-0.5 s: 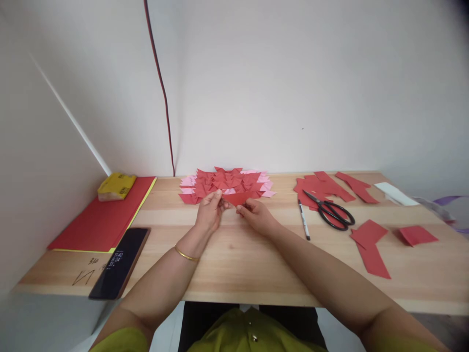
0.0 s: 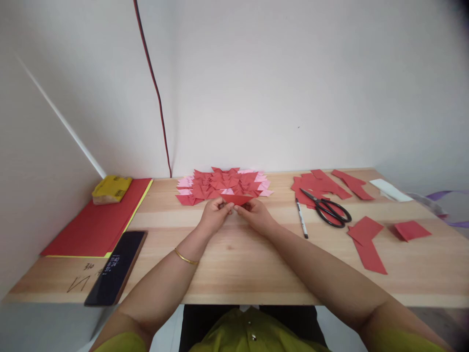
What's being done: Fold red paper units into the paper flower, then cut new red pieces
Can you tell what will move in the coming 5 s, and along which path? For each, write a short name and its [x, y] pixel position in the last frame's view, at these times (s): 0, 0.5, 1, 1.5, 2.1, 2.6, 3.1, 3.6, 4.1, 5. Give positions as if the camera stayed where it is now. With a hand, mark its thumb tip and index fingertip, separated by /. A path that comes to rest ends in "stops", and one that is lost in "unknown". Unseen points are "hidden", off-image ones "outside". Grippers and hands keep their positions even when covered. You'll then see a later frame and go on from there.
left hand: [234, 204]/[232, 208] [235, 204]/[234, 204] [235, 203]/[233, 203] [236, 204]/[234, 206] [229, 197]/[227, 202] [227, 196]/[223, 205] [223, 193]/[225, 205] [235, 203]/[232, 207] [230, 200]/[230, 203] [234, 203]/[235, 205]
right hand: [236, 207]/[234, 205] [237, 205]/[237, 204] [239, 204]/[238, 203] [239, 204]/[238, 207] [242, 199]/[243, 203] [244, 197]/[246, 203] [242, 200]/[243, 205] [246, 195]/[246, 197] [246, 196]/[244, 195] [248, 197]/[242, 197]

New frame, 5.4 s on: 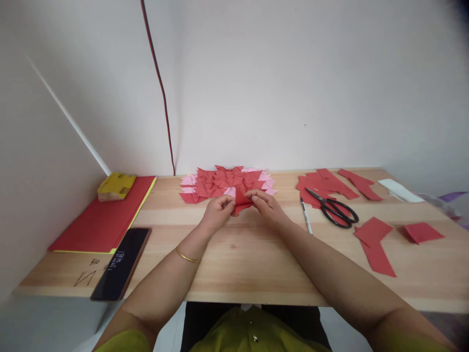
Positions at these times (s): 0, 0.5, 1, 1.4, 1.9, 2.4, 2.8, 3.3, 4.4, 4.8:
red folded paper unit: [242, 200] [241, 210] [242, 202] [235, 205] [236, 201] [236, 202] [234, 203] [234, 203] [240, 201] [241, 202]
left hand: [239, 202]/[239, 206] [236, 199]/[237, 201] [241, 202]/[242, 201] [235, 199]/[234, 195] [240, 205]/[238, 193] [238, 200]/[242, 201] [243, 204]/[245, 201] [242, 205]/[245, 202] [249, 213]/[246, 211] [246, 209]/[246, 208]
right hand: [252, 197]/[246, 198] [243, 210]/[242, 207] [241, 204]/[243, 198] [250, 203]/[241, 197] [241, 211]/[240, 209] [245, 203]/[248, 208] [245, 203]/[248, 209] [245, 204]/[246, 204] [245, 200]/[249, 205] [245, 200]/[249, 205]

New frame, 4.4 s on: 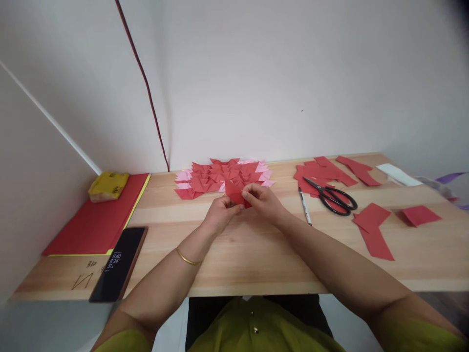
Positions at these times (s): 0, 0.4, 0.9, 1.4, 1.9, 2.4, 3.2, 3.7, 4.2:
red folded paper unit: [237, 195] [238, 195] [239, 196] [238, 196] [238, 195] [237, 196] [247, 208] stops
left hand: [246, 206]/[244, 204] [243, 202]/[243, 202] [237, 197]/[236, 201] [237, 197]/[237, 203] [233, 191]/[235, 198] [245, 206]/[240, 209] [245, 217]/[247, 220] [246, 218]/[245, 221] [247, 221]/[244, 224]
right hand: [242, 193]/[246, 198] [242, 193]/[246, 199] [247, 187]/[242, 192] [242, 193]/[244, 199] [242, 193]/[247, 199] [241, 194]/[246, 200] [247, 204]/[246, 205] [250, 211]/[253, 213] [257, 212]/[258, 210]

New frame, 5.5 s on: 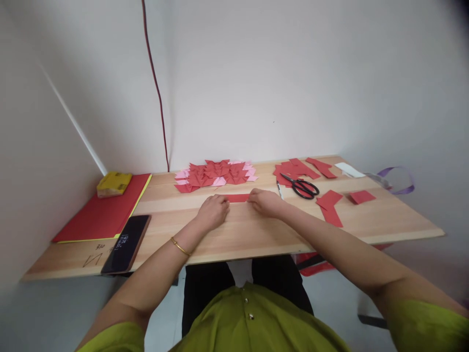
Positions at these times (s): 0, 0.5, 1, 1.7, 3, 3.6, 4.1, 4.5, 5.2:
red folded paper unit: [237, 198] [232, 194] [233, 181] [232, 182] [231, 185] [231, 185] [230, 185] stops
left hand: [229, 208]/[229, 208] [226, 199]/[226, 188] [237, 185]/[235, 184] [232, 183]/[232, 183] [231, 187]/[227, 181] [231, 190]/[229, 183] [232, 189]/[228, 183] [234, 191]/[231, 185] [231, 187]/[232, 186]

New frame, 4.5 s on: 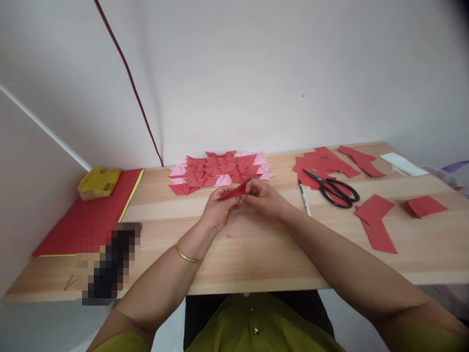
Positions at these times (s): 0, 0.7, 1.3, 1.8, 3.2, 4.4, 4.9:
left hand: [242, 200]/[238, 190] [238, 195]/[239, 191] [242, 192]/[247, 193] [244, 195]/[245, 192] [246, 198]/[245, 194] [248, 199]/[245, 197] [247, 196]/[248, 198]
right hand: [241, 197]/[249, 194] [244, 195]/[243, 197] [247, 192]/[248, 195] stops

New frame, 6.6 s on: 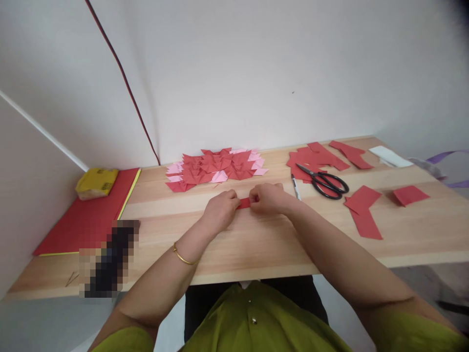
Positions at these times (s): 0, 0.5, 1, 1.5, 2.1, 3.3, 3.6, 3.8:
red folded paper unit: [244, 202] [244, 202] [241, 202] [235, 204] [235, 204] [242, 212] [244, 212] [241, 209]
left hand: [236, 205]/[238, 209] [237, 206]/[242, 205] [237, 206]/[244, 207] [229, 217]/[234, 210] [228, 218]/[236, 209] [229, 210]/[230, 205] [238, 216]/[231, 208] [237, 215]/[231, 208]
right hand: [256, 205]/[256, 207] [252, 204]/[254, 207] [246, 202]/[241, 203] [244, 204]/[244, 204] [241, 207]/[243, 202] [251, 204]/[245, 194] [247, 208]/[246, 203] [247, 214]/[246, 207]

